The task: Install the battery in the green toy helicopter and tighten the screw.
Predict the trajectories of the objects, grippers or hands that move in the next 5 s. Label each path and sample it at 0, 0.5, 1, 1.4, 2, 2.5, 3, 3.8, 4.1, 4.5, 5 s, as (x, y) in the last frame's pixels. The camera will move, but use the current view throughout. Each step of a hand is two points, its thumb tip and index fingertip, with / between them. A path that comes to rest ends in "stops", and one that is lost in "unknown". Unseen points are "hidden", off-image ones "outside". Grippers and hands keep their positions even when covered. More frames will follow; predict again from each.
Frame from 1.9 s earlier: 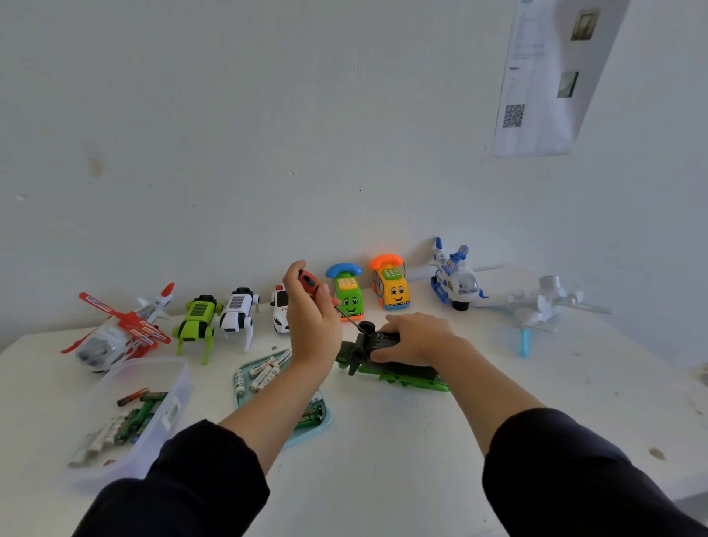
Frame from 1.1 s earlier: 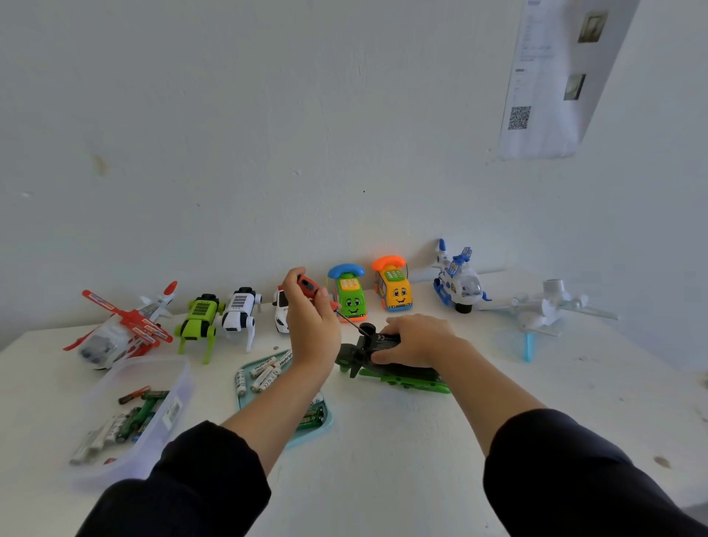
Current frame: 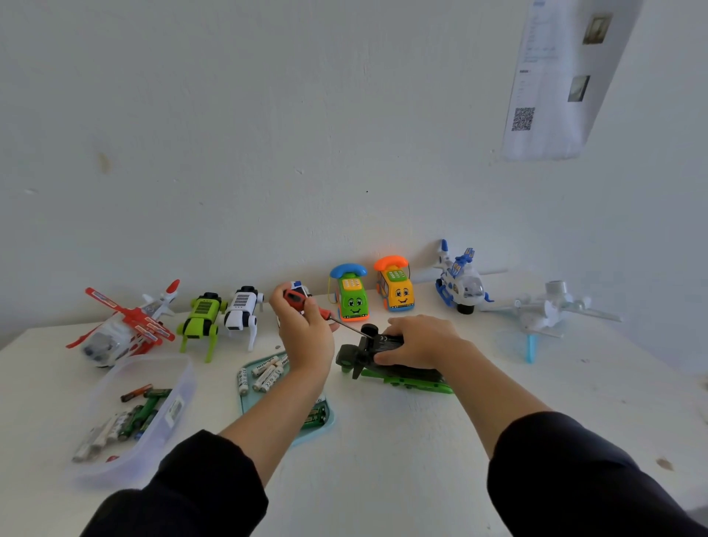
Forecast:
green toy helicopter: (392, 367) (392, 366) (395, 361) stops
red-handled screwdriver: (314, 309) (346, 299) (373, 278) (382, 291) (377, 270) (381, 269) (371, 270) (372, 274) (373, 276) (376, 266) (381, 265)
left hand: (304, 297)/(296, 281) (347, 288)/(344, 268) (376, 246)/(378, 242) (393, 246)/(390, 264) (391, 247)/(385, 225) (397, 261)/(392, 234) (383, 259)/(380, 246) (369, 245)/(378, 248) (382, 244)/(381, 239) (396, 250)/(385, 251) (404, 255)/(388, 251)
right hand: (373, 355)/(382, 335) (373, 352)/(382, 333) (374, 339)/(390, 335) (377, 338)/(397, 336) (378, 342)/(396, 336) (384, 337)/(402, 334) (376, 338)/(394, 333) stops

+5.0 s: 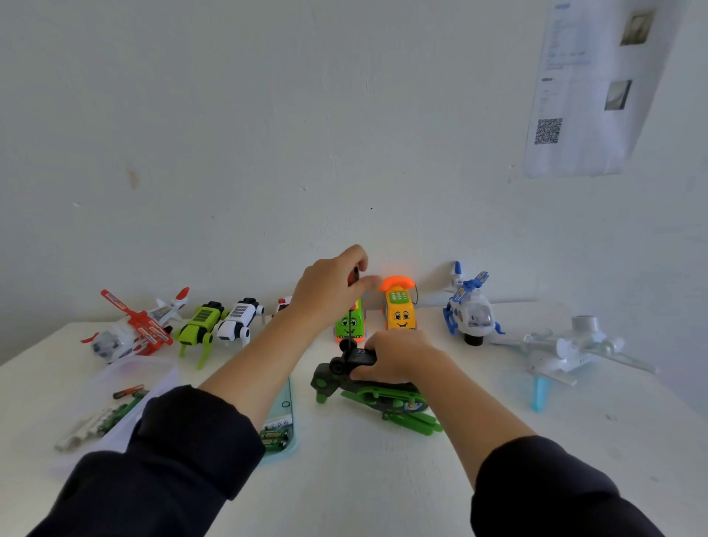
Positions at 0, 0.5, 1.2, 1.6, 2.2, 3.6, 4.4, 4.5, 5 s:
green toy helicopter: (374, 389) (374, 390) (375, 388) (374, 387) (374, 385) (375, 369) (372, 363) (370, 364) (342, 378)
red-handled screwdriver: (353, 285) (343, 285) (329, 293) (335, 295) (295, 326) (345, 305) (302, 265) (337, 270) (224, 331)
red battery: hidden hidden hidden hidden hidden (366, 356) (366, 356) (366, 356) (328, 362)
left hand: (377, 275)/(362, 270) (365, 274)/(350, 271) (335, 285)/(330, 269) (338, 285)/(337, 271) (289, 313)/(281, 307) (351, 303)/(347, 281) (297, 257)/(287, 236) (330, 274)/(345, 261) (310, 351)/(309, 350)
right hand: (351, 367)/(377, 362) (350, 369)/(374, 362) (351, 367)/(374, 361) (351, 366)/(373, 360) (357, 346)/(362, 341) (362, 395)/(383, 341) (365, 393)/(385, 344) (363, 394)/(383, 345) (330, 404)/(357, 348)

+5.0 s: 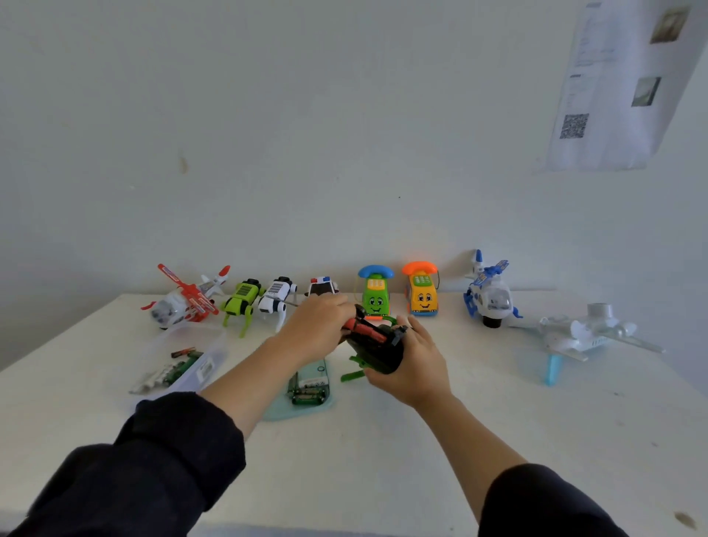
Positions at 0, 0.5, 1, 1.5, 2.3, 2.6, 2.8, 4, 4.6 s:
green toy helicopter: (375, 344) (354, 339) (358, 343) (363, 344) (375, 345) (373, 350) (361, 344) (351, 335) (357, 333)
red-handled screwdriver: (275, 300) (191, 341) (261, 337) (317, 282) (344, 294) (381, 295) (355, 274) (178, 336) (302, 266)
clear plastic battery box: (174, 365) (174, 376) (209, 382) (155, 331) stops
red battery: (364, 330) (295, 354) (233, 375) stops
red battery: (374, 328) (374, 328) (374, 328) (374, 328) (374, 328) (374, 328) (374, 328) (221, 346) (204, 342)
left hand: (347, 320)/(347, 320) (192, 348)/(187, 352) (259, 352)/(251, 348) (322, 267)/(316, 275) (352, 283)/(344, 284) (386, 296)/(382, 286) (365, 269)/(359, 262) (235, 326)/(233, 328) (309, 246)/(307, 247)
right hand: (365, 366)/(388, 320) (340, 362)/(365, 331) (355, 369)/(374, 332) (358, 370)/(385, 325) (364, 367)/(388, 323) (359, 366)/(376, 330) (359, 365)/(375, 324) (343, 351)/(369, 328) (344, 350)/(379, 330)

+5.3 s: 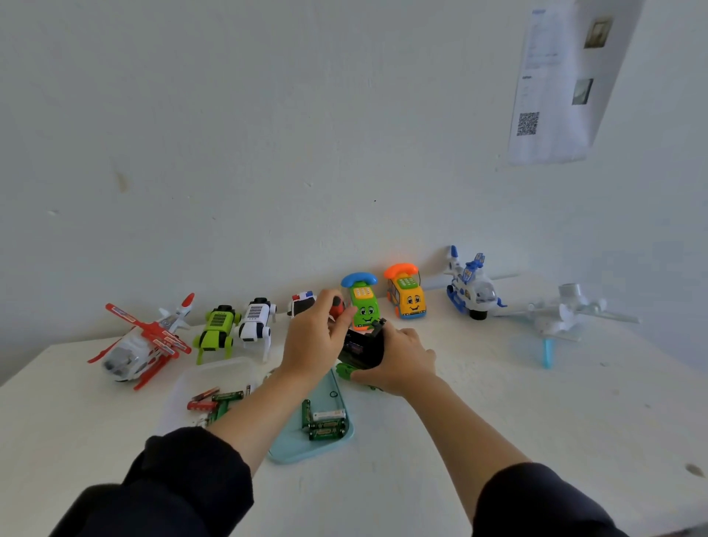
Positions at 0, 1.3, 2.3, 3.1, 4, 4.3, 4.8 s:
green toy helicopter: (363, 349) (371, 354) (353, 352) (370, 348) (361, 366) (382, 356) (380, 358)
red-handled screwdriver: (337, 310) hidden hidden (153, 398) (263, 426) (255, 431) (254, 401)
clear plastic battery box: (208, 407) (208, 407) (208, 407) (156, 436) (159, 416) stops
left hand: (355, 303)/(342, 305) (351, 286)/(361, 285) (247, 333)/(257, 330) (200, 386)/(209, 381) (265, 418)/(269, 410) (243, 422)/(246, 424) (325, 416)/(325, 414)
right hand: (350, 368)/(370, 335) (369, 381)/(390, 342) (354, 375)/(370, 337) (365, 373)/(389, 342) (345, 398)/(380, 360) (363, 383)/(404, 350) (366, 387)/(400, 350)

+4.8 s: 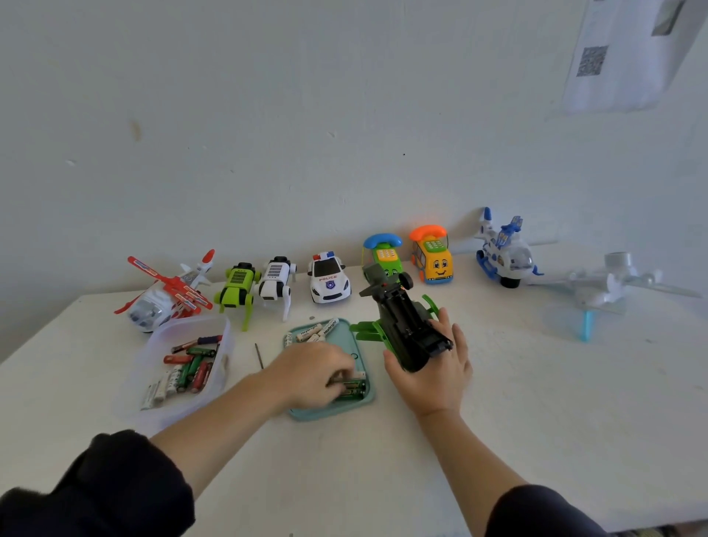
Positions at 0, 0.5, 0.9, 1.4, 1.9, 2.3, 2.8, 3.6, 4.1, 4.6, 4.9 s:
green battery: (353, 386) (358, 351) (391, 304) (399, 306) (407, 307) stops
green battery: (350, 395) (350, 395) (350, 395) (350, 395) (350, 395) (349, 393) (390, 294) (397, 303) (401, 309) stops
green battery: (326, 376) (326, 376) (326, 376) (326, 376) (326, 376) hidden hidden hidden (328, 377) (372, 298) (395, 304)
left hand: (345, 378)/(345, 376) (359, 363)/(365, 352) (392, 304)/(387, 304) (397, 312)/(390, 312) (373, 317)/(383, 311) (347, 390)/(346, 385) (391, 288)/(393, 292) (399, 292)/(390, 293) (334, 337)/(329, 338) (368, 294)/(370, 284) (396, 302)/(403, 295)

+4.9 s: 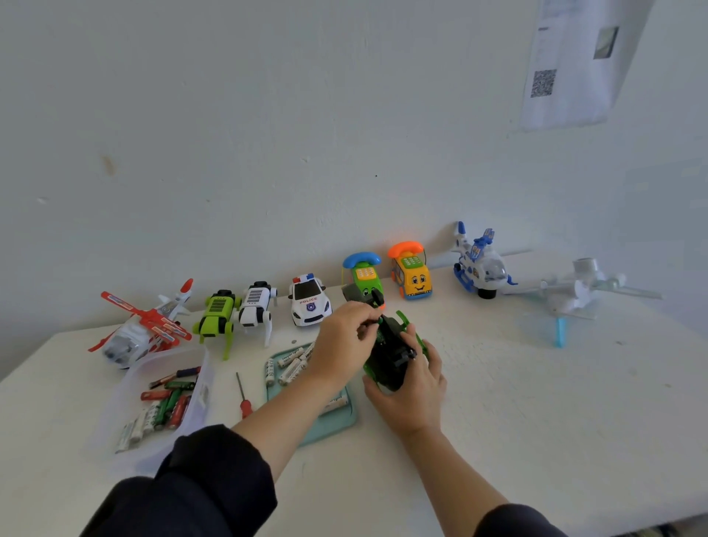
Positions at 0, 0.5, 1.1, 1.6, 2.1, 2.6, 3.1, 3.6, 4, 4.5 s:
green toy helicopter: (388, 349) (387, 350) (386, 349) (386, 345) (386, 343) (390, 345) (382, 341) (375, 342) (372, 343) (370, 347)
red-handled screwdriver: (244, 404) (244, 404) (244, 404) (244, 404) (244, 404) (244, 404) (244, 404) (182, 470) (221, 302) (307, 270)
left hand: (373, 322)/(379, 314) (384, 323)/(377, 298) (393, 337)/(368, 297) (362, 300)/(366, 308) (354, 294)/(363, 312) (371, 324)/(364, 329) (283, 365)/(273, 359) (236, 419)/(232, 424) (262, 295)/(256, 301) (311, 244)/(304, 251)
right hand: (365, 378)/(399, 332) (366, 378)/(398, 333) (368, 379)/(398, 331) (377, 375)/(414, 333) (376, 372)/(386, 330) (375, 366)/(383, 334) (370, 364)/(387, 337) (378, 337)/(374, 306) (372, 318)/(372, 310) (371, 326)/(365, 307)

